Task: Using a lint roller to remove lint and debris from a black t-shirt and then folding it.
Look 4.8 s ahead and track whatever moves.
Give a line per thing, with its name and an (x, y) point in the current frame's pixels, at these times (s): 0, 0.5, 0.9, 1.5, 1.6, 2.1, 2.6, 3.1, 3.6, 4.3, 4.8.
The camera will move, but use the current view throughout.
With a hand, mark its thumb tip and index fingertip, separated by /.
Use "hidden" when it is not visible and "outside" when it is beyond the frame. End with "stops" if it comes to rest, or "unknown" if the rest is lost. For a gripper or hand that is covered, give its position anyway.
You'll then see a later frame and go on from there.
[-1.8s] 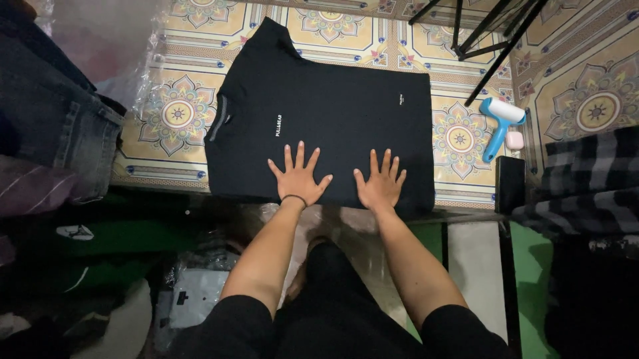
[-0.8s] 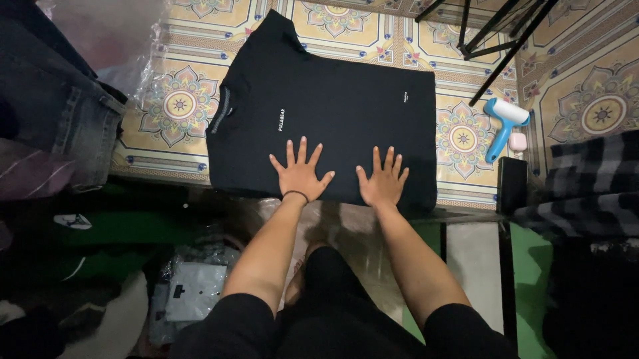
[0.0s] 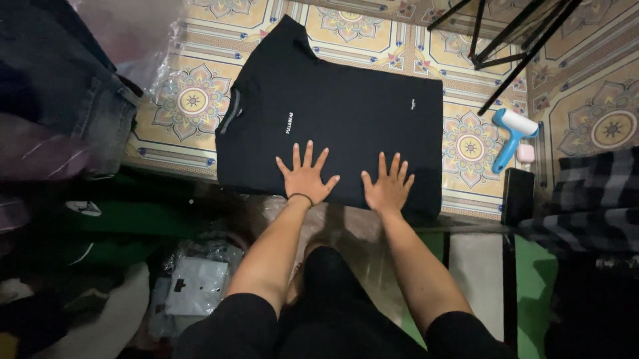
blue and white lint roller: (513, 135) (513, 135) (513, 135) (513, 135) (513, 135) (513, 135) (513, 135) (513, 135) (513, 135) (520, 135) (450, 131)
left hand: (337, 176)/(326, 150) (339, 176)/(328, 150) (336, 155)/(321, 140) (284, 73)/(283, 62) (285, 66)/(277, 56) (306, 51)/(299, 38) (340, 80)/(336, 70) (361, 130)/(361, 115) (370, 143)/(372, 128) (448, 154)/(442, 137) (421, 136)/(418, 132)
right hand: (364, 173)/(382, 156) (364, 176)/(384, 159) (364, 164)/(388, 152) (292, 78)/(289, 57) (294, 65)/(300, 43) (309, 53)/(318, 38) (343, 98)/(352, 76) (365, 134)/(379, 120) (413, 159)/(429, 150) (510, 150)/(520, 148) (451, 151)/(460, 140)

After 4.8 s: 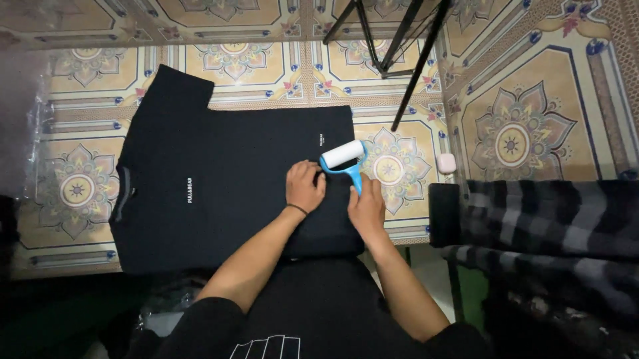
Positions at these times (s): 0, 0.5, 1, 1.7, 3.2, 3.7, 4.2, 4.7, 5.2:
blue and white lint roller: (349, 167) (331, 125) (340, 137) (292, 142) (157, 84) (197, 147) (142, 145) (170, 186) (129, 189)
left hand: (323, 175)/(320, 170) (305, 183)/(297, 160) (303, 181)/(294, 157) (256, 175)/(250, 166) (168, 170)/(149, 159) (155, 170)/(125, 161) (134, 198)/(126, 198) (121, 217)/(107, 213) (116, 243)/(103, 238)
right hand: (353, 188)/(361, 174) (330, 145)/(341, 130) (347, 156)/(353, 143) (309, 149)/(302, 137) (171, 95)/(170, 82) (216, 152)/(207, 139) (162, 153)/(156, 139) (190, 191)/(180, 177) (151, 195)/(140, 180)

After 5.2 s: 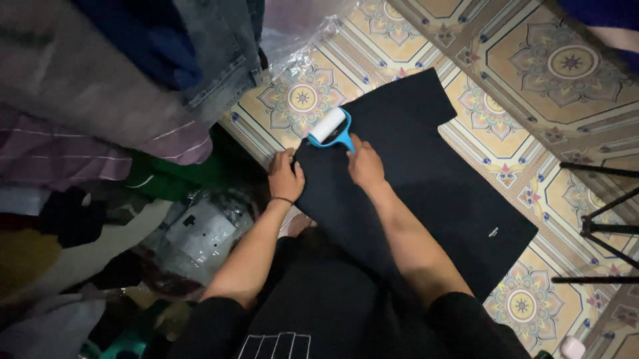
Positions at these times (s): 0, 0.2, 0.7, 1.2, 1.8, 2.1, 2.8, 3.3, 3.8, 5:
blue and white lint roller: (337, 134) (324, 135) (377, 180) (437, 223) (498, 202) (517, 176) (492, 162) (488, 223) (502, 267) (513, 246)
left hand: (296, 162)/(293, 151) (295, 161)/(289, 149) (343, 167)/(348, 160) (395, 191)/(389, 167) (419, 146)/(411, 125) (439, 121)/(431, 100) (442, 142)/(448, 123) (455, 205)/(461, 184) (473, 269)/(477, 247) (461, 262)/(465, 248)
right hand: (348, 153)/(351, 135) (337, 155)/(340, 139) (391, 200)/(393, 181) (444, 241)/(451, 233) (492, 214)/(515, 213) (512, 189)/(533, 187) (488, 178)/(497, 176) (480, 239)/(497, 235) (482, 284)/(498, 279) (493, 262)/(510, 257)

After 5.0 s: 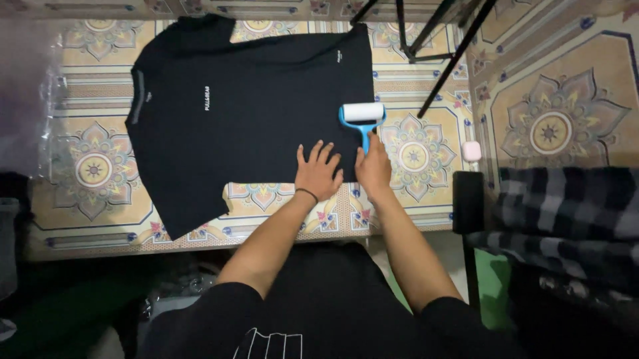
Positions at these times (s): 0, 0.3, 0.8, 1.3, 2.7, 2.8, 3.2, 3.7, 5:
blue and white lint roller: (363, 124) (372, 156) (379, 168) (327, 144) (151, 121) (160, 123) (215, 158) (160, 162) (171, 200)
left hand: (341, 172)/(338, 157) (338, 171)/(336, 160) (333, 168)/(329, 159) (223, 164)/(216, 158) (191, 181)/(178, 177) (191, 181)/(176, 177) (189, 183)/(178, 180) (165, 209)/(150, 209) (133, 227)/(130, 228)
right hand: (361, 150)/(370, 133) (373, 183)/(379, 165) (401, 187)/(395, 169) (352, 156)/(340, 142) (176, 131)/(164, 117) (185, 133)/(173, 120) (241, 162)/(227, 151) (188, 168)/(172, 155) (202, 200)/(184, 190)

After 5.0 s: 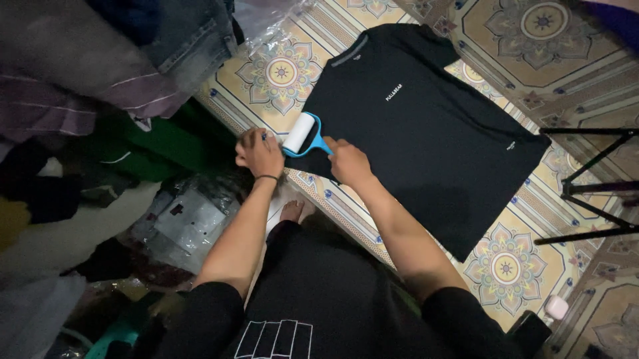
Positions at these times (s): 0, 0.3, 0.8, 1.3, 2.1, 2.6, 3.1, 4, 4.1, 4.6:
black t-shirt: (419, 133) (419, 133) (419, 133) (419, 133) (419, 133) (419, 133) (424, 130) (397, 160) (397, 162) (455, 125)
blue and white lint roller: (310, 139) (348, 159) (426, 198) (484, 270) (552, 279) stops
left hand: (270, 133)/(264, 131) (317, 129)/(313, 129) (411, 179)/(413, 175) (450, 248)/(458, 243) (428, 173)/(433, 165) (403, 79)/(408, 55) (415, 74)/(422, 39) (339, 126)/(355, 97) (342, 124)/(354, 100) (403, 74)/(399, 62)
right hand: (332, 157)/(326, 140) (372, 177)/(365, 158) (441, 221)/(441, 204) (492, 299)/(499, 282) (487, 234)/(508, 226) (471, 144)/(485, 128) (484, 122)/(508, 107) (446, 195)/(469, 177) (448, 197)/(459, 187) (518, 165)/(521, 163)

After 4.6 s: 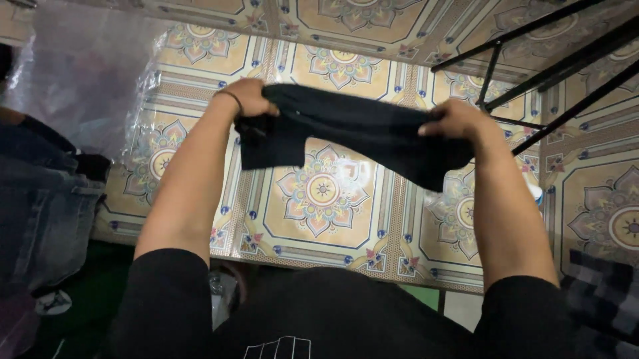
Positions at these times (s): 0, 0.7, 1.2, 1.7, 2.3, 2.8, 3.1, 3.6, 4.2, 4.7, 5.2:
black t-shirt: (349, 125) (348, 77) (334, 121) (329, 130) (330, 165) (335, 189) (334, 193) (336, 203) (332, 213) stops
left hand: (272, 110)/(265, 98) (259, 112)/(251, 94) (264, 162)/(255, 151) (242, 172)/(243, 167) (226, 243)/(225, 235) (245, 282)/(240, 269) (275, 235)/(263, 214) (276, 261)/(257, 245) (274, 219)/(258, 199) (274, 229)/(254, 210) (293, 174)/(280, 156)
right hand: (424, 130)/(428, 124) (451, 138)/(450, 139) (408, 202)/(412, 192) (420, 205)/(417, 200) (426, 243)/(428, 245) (414, 279)/(423, 270) (382, 243)/(397, 223) (397, 261)/(414, 243) (366, 221)/(382, 199) (368, 233)/(384, 213) (370, 188)/(389, 168)

